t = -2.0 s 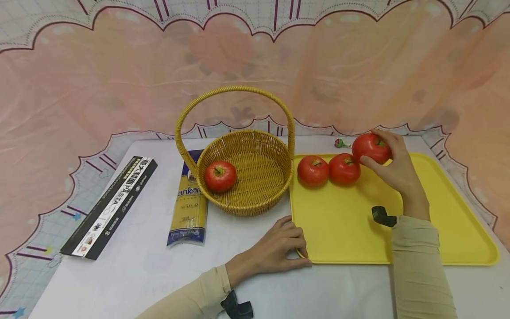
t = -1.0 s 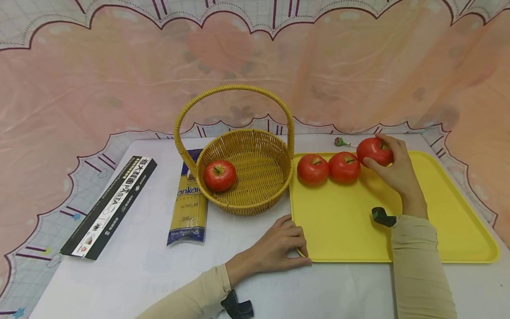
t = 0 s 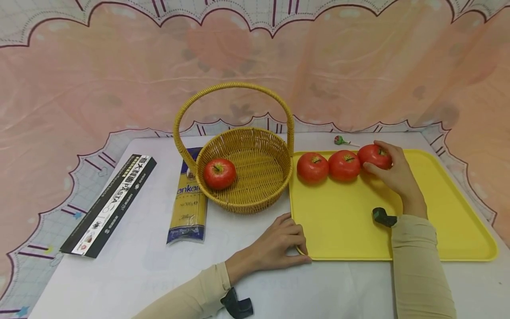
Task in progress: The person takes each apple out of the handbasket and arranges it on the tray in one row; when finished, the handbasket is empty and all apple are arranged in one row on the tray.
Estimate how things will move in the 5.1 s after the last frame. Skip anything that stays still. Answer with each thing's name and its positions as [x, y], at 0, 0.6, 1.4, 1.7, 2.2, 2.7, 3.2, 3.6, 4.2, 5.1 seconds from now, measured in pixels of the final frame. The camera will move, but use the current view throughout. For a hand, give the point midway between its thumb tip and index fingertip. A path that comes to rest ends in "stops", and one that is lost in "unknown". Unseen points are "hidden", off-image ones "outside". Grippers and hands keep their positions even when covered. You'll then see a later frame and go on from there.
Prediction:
right hand: [365, 151] [364, 153] [364, 149] [359, 146] [339, 145] [317, 154] [294, 161] [278, 167] [258, 170] [232, 178]

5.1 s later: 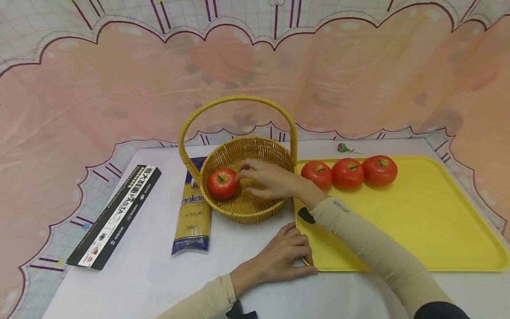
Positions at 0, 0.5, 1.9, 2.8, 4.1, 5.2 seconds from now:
red apple: [223, 183] [223, 183] [232, 183] [240, 180] [264, 174] [293, 169]
right hand: [236, 187] [224, 193] [221, 194] [227, 187] [251, 180] [281, 173]

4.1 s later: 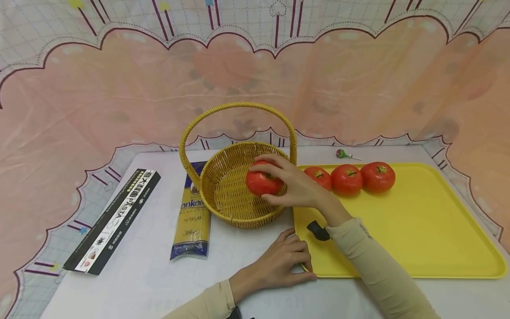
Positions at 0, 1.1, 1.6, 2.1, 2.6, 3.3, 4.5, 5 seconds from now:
red apple: [265, 179] [293, 173] [314, 165] [331, 159] [345, 156] [360, 155] [389, 157] [399, 157]
right hand: [251, 185] [281, 178] [302, 166] [319, 160] [333, 154] [349, 151] [379, 149] [392, 148]

